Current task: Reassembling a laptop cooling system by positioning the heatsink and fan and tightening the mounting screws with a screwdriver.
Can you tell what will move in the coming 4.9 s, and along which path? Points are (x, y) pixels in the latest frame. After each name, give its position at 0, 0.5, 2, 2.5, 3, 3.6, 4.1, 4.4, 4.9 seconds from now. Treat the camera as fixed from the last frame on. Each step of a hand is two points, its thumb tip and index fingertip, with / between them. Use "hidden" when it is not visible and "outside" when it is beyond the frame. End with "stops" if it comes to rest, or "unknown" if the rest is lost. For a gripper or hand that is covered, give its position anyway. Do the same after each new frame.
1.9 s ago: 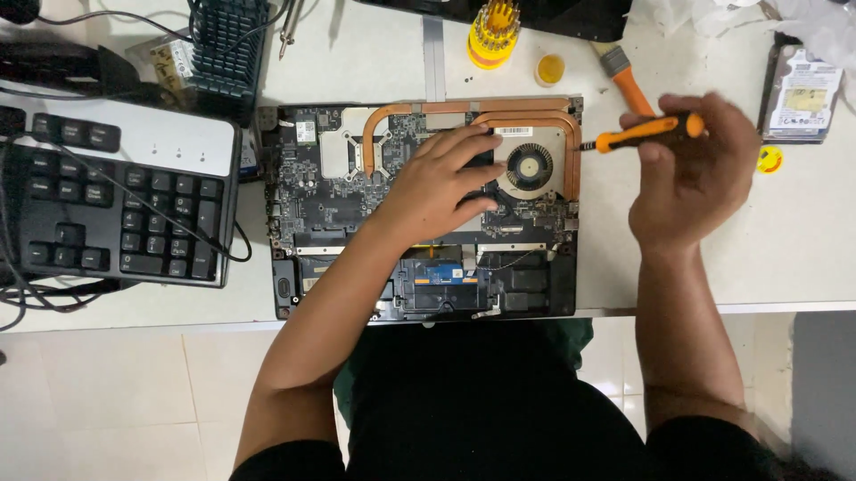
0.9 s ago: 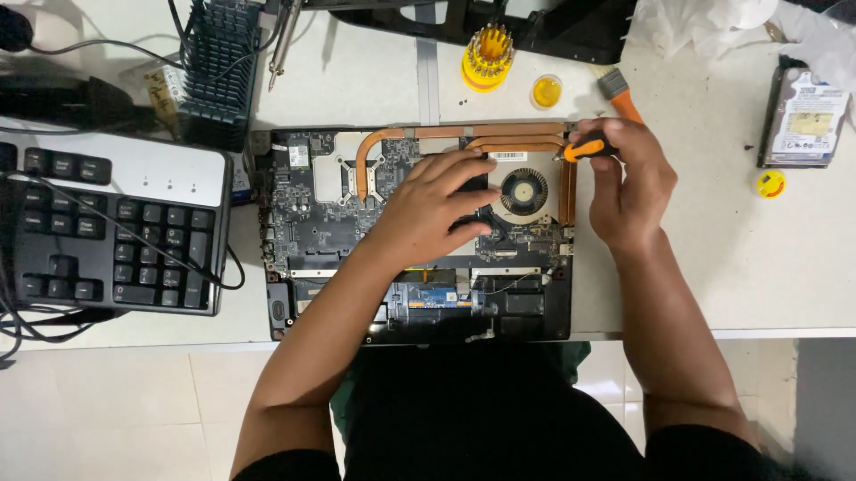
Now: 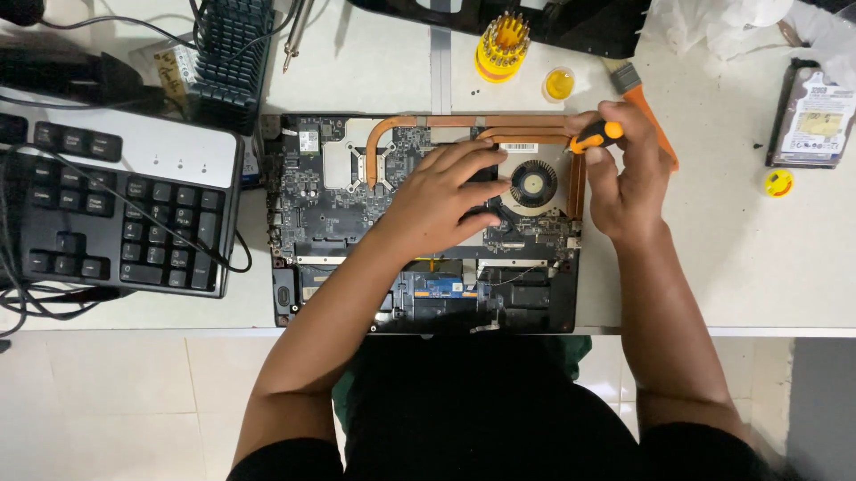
orange and black screwdriver: (593, 136) (600, 137) (594, 135) (657, 149) (663, 148) (542, 192) (546, 190) (547, 212) (507, 281)
left hand: (500, 220)/(505, 190) (499, 220)/(504, 190) (497, 220)/(507, 188) (514, 223)/(516, 165) (588, 247)/(564, 199) (492, 228)/(495, 196) (492, 227)/(494, 201) (492, 224)/(489, 204) (456, 287)/(451, 283)
right hand: (599, 145)/(605, 107) (619, 144)/(623, 112) (588, 141)/(606, 112) (689, 122)/(682, 89) (697, 117)/(697, 89) (555, 204)/(563, 153) (560, 208)/(572, 154) (560, 230)/(580, 191) (503, 293)/(505, 271)

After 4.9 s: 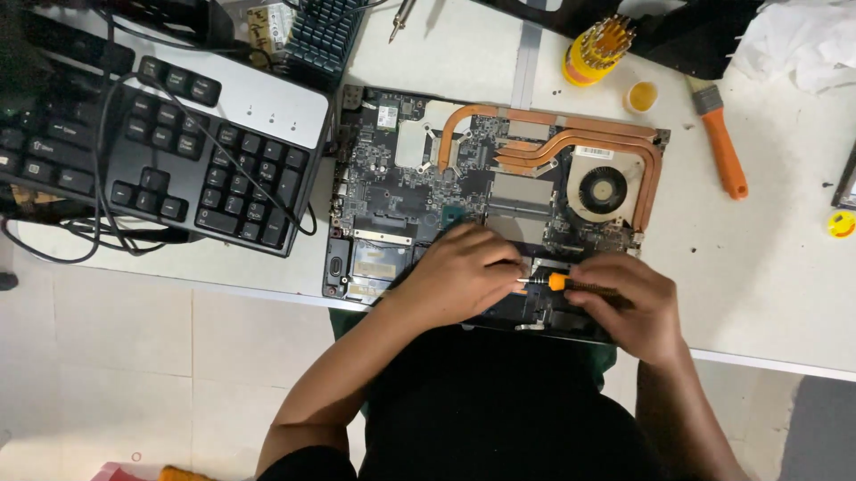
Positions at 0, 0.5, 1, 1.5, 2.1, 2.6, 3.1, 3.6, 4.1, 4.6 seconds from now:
orange and black screwdriver: (572, 282) (576, 272) (649, 126) (623, 138) (621, 140) (589, 153) (585, 145) (587, 144) (577, 152) (585, 141)
left hand: (523, 281)/(515, 277) (514, 295)/(508, 284) (530, 193)/(535, 139) (521, 179)/(533, 152) (525, 172)/(533, 148) stops
right hand: (565, 294)/(572, 272) (588, 273)/(614, 234) (682, 113)/(697, 90) (643, 147)/(660, 105) (634, 151)/(653, 108) (588, 166)/(615, 110) (583, 155)/(594, 126) (568, 156)/(599, 117) (573, 157)/(572, 123) (594, 150)/(616, 108)

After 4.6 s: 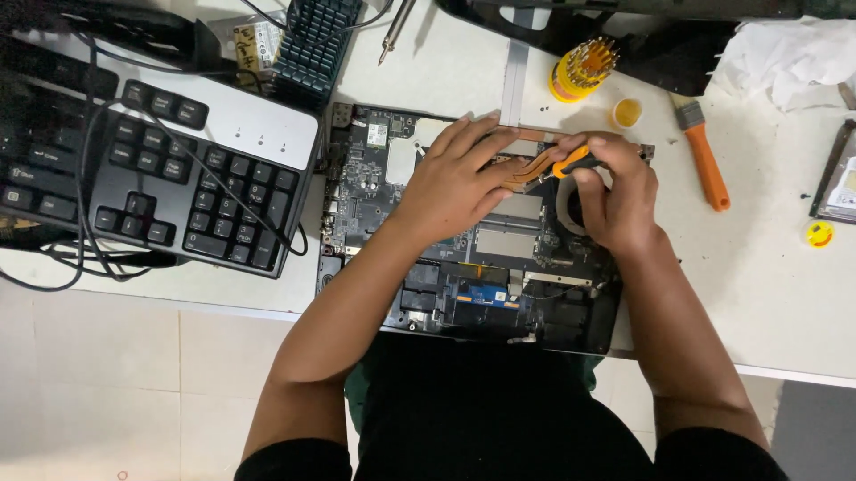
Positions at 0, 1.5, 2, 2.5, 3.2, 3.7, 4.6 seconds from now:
orange and black screwdriver: (571, 163) (568, 178) (578, 171) (565, 176) (595, 189) (585, 175) (577, 170)
left hand: (514, 190)/(519, 167) (512, 191)/(519, 167) (513, 190)/(517, 169) (521, 185)/(529, 151) (606, 197)/(615, 193) (585, 179)/(589, 179) (601, 186)/(568, 159)
right hand: (581, 172)/(600, 133) (572, 185)/(578, 160) (568, 184)/(610, 156) (569, 182)/(562, 153) (569, 171)/(588, 172) (569, 182)/(593, 153) (560, 182)/(590, 159)

